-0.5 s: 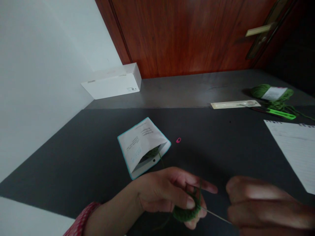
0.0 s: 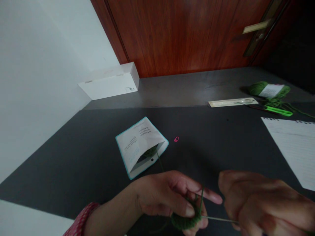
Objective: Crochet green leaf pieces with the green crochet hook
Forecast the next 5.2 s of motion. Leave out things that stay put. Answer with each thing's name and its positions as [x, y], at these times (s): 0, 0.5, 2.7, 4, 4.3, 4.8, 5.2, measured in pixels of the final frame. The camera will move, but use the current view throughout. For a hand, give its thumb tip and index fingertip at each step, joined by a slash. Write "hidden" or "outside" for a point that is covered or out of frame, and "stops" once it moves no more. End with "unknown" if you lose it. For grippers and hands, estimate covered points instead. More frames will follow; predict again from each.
green-handled crochet hook: [226, 220] [229, 223] hidden [219, 170] [199, 177] [240, 203] [214, 196]
green crocheted leaf piece: [187, 220] [188, 217] [186, 207] [193, 177] [194, 178] [195, 180] [194, 194]
left hand: [199, 229]/[226, 208] [198, 230]/[225, 203] [194, 210]/[219, 198] [197, 172]/[180, 138] [198, 173]/[180, 138] [199, 176]/[175, 138] [201, 192]/[190, 150]

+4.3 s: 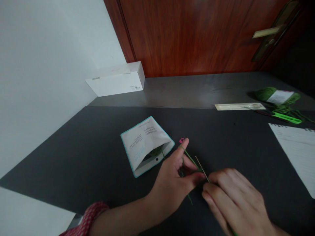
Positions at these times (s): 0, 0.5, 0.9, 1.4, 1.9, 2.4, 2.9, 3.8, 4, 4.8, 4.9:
green-handled crochet hook: [207, 178] [252, 208] [222, 199] [258, 195] [225, 170] [241, 183] [213, 191] [242, 176] [258, 201] [249, 187] [238, 176]
green crocheted leaf piece: [200, 180] [201, 182] [201, 196] [198, 208] [200, 182] [199, 180] [199, 173] [197, 191] [193, 200] [190, 199] [197, 185]
left hand: [205, 175]/[186, 139] [207, 178]/[180, 139] [210, 194]/[196, 151] [206, 212]/[208, 163] [208, 183]/[188, 141] [206, 180]/[189, 140] [207, 179]/[191, 141] [203, 187]/[202, 155] [203, 198]/[212, 171] [203, 200]/[217, 177] [205, 182]/[200, 148]
right hand: [210, 193]/[208, 201] [224, 193]/[217, 204] [223, 228]/[208, 211] [256, 179]/[240, 201] [223, 158]/[212, 174] [243, 173]/[226, 188] [203, 196]/[199, 195] [242, 160]/[232, 185] [262, 200]/[243, 214] [242, 168]/[238, 201] [233, 159]/[226, 182]

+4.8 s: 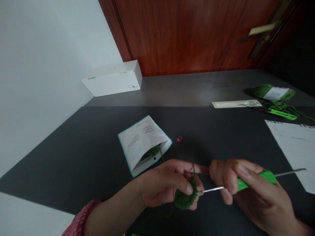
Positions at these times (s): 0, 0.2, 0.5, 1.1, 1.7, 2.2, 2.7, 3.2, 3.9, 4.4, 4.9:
green-handled crochet hook: [243, 184] [233, 173] [249, 196] [256, 203] [221, 168] [234, 181] [207, 184] [219, 185] [243, 185] [241, 178] [237, 183]
green crocheted leaf piece: [187, 197] [194, 183] [196, 177] [195, 205] [195, 177] [194, 176] [196, 170] [194, 194] [193, 185] [191, 183] [186, 182]
left hand: [198, 197]/[213, 174] [201, 179]/[197, 146] [202, 175]/[183, 139] [201, 204]/[204, 160] [202, 179]/[182, 139] [203, 178]/[181, 136] [199, 176]/[187, 139] [199, 190]/[199, 155] [201, 183]/[193, 147] [199, 180]/[187, 141] [196, 171]/[188, 139]
right hand: [237, 165]/[232, 197] [228, 156]/[221, 179] [219, 176]/[210, 191] [270, 210]/[240, 214] [222, 154]/[212, 173] [237, 173]/[222, 187] [200, 191]/[198, 194] unknown

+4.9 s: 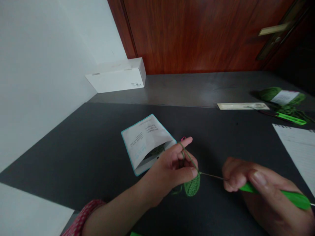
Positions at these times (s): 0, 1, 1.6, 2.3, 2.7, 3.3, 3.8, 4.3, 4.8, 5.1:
green-handled crochet hook: [250, 188] [236, 170] [247, 188] [220, 193] [217, 191] [242, 172] [275, 213] [278, 207] [240, 174] [236, 171]
green crocheted leaf piece: [192, 184] [204, 182] [200, 178] [203, 176] [202, 192] [202, 188] [196, 202] [197, 209] [202, 183] [201, 182]
left hand: [205, 173]/[194, 139] [215, 183]/[177, 131] [208, 177]/[178, 129] [210, 180]/[184, 134] [212, 196]/[193, 144] [206, 184]/[201, 147] [210, 207]/[217, 174] [210, 222]/[231, 191] [211, 183]/[201, 146] [213, 180]/[199, 143]
right hand: [254, 175]/[236, 191] [232, 154]/[226, 175] [252, 179]/[235, 193] [208, 203]/[205, 205] outside/[226, 216] [231, 155]/[234, 181] [284, 209]/[259, 229] [277, 192]/[264, 232] [235, 157]/[230, 181] [231, 154]/[227, 176]

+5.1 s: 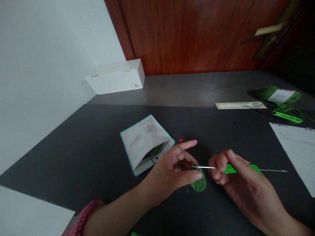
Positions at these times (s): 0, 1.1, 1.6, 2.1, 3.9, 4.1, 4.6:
green-handled crochet hook: [231, 169] [242, 181] [240, 179] [239, 193] hidden [263, 203] [225, 176]
green crocheted leaf piece: [198, 181] [195, 176] [196, 177] [194, 175] [198, 204] [198, 208] [199, 184]
left hand: [209, 179]/[197, 142] [203, 177]/[189, 137] [199, 175]/[192, 139] [198, 176]/[193, 140] [210, 204]/[202, 152] [209, 208]/[209, 160] [205, 183]/[179, 132]
right hand: [227, 153]/[223, 174] [239, 165]/[229, 188] [234, 162]/[227, 188] [240, 181]/[226, 198] unknown

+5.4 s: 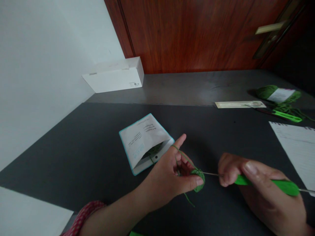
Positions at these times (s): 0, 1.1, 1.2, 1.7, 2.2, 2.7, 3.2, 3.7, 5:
green-handled crochet hook: [244, 180] [224, 196] [260, 208] [250, 178] [250, 178] [284, 219] [264, 192] [239, 173] [235, 176]
green crocheted leaf piece: [199, 180] [202, 191] [202, 195] [203, 197] [195, 195] [199, 214] [198, 208] [199, 183] [198, 183]
left hand: [208, 184]/[183, 137] [213, 201]/[205, 150] [212, 202]/[207, 154] [210, 198]/[212, 156] [205, 193]/[213, 163] [213, 222]/[240, 201] [210, 215]/[236, 197] [211, 182]/[202, 145] [210, 182]/[197, 145]
right hand: [245, 166]/[229, 187] outside/[232, 221] [268, 218]/[240, 219] [242, 161]/[239, 192] [245, 162]/[235, 189] [298, 223]/outside [255, 173]/[252, 211] [238, 158]/[226, 177] [237, 161]/[225, 180]

